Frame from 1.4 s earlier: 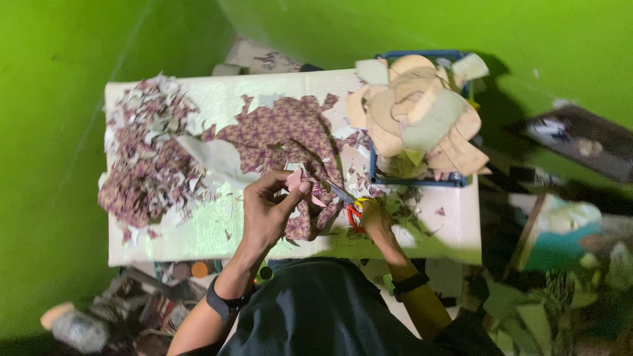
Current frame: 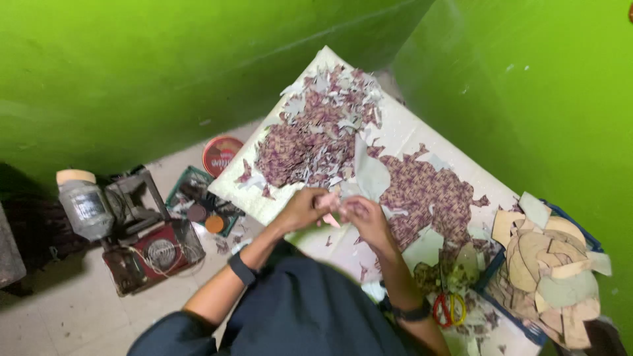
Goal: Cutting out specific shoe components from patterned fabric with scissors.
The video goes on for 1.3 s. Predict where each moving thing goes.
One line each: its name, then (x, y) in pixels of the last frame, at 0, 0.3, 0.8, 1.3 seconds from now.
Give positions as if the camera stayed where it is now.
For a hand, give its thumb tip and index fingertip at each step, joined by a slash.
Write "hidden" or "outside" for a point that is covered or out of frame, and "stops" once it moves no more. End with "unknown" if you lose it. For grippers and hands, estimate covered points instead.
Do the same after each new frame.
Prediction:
small pink pattern template: (328, 205) (284, 158) (263, 142) (328, 191)
small patterned fabric cutout: (343, 207) (301, 167) (290, 149) hidden
left hand: (334, 208)/(332, 207) (290, 162)/(288, 161) (262, 138)/(261, 138) (327, 184)/(328, 189)
right hand: (343, 212)/(342, 207) (304, 165)/(303, 163) (293, 156)/(303, 145) (338, 200)/(336, 197)

